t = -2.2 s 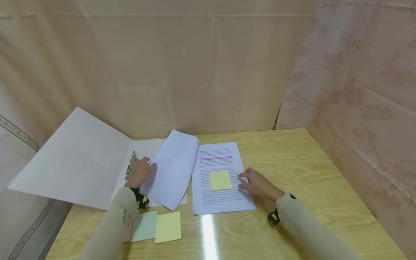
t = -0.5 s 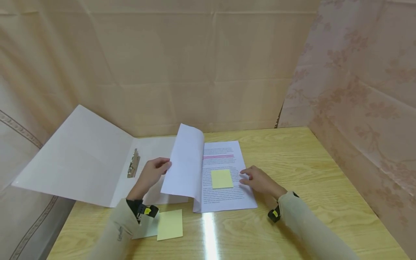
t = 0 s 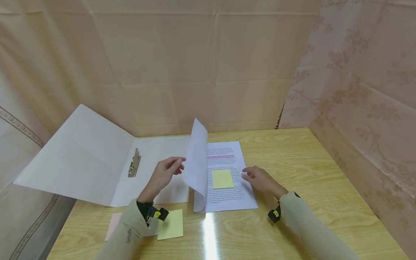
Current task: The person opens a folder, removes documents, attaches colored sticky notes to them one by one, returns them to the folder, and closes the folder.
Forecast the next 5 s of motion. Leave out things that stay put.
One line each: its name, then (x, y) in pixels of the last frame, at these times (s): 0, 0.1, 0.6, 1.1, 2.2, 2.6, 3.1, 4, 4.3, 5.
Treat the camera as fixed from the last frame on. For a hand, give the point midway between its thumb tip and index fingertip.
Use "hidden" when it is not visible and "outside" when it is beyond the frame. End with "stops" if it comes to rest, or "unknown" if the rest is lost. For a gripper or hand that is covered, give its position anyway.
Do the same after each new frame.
left hand: (184, 160) (186, 161) (191, 172) (193, 180) (195, 174) (196, 173) (201, 176) (197, 174) (198, 176) (194, 174)
right hand: (243, 173) (244, 171) (249, 167) (244, 172) (242, 176) (242, 179) (241, 179) (243, 170) (242, 172) (243, 174)

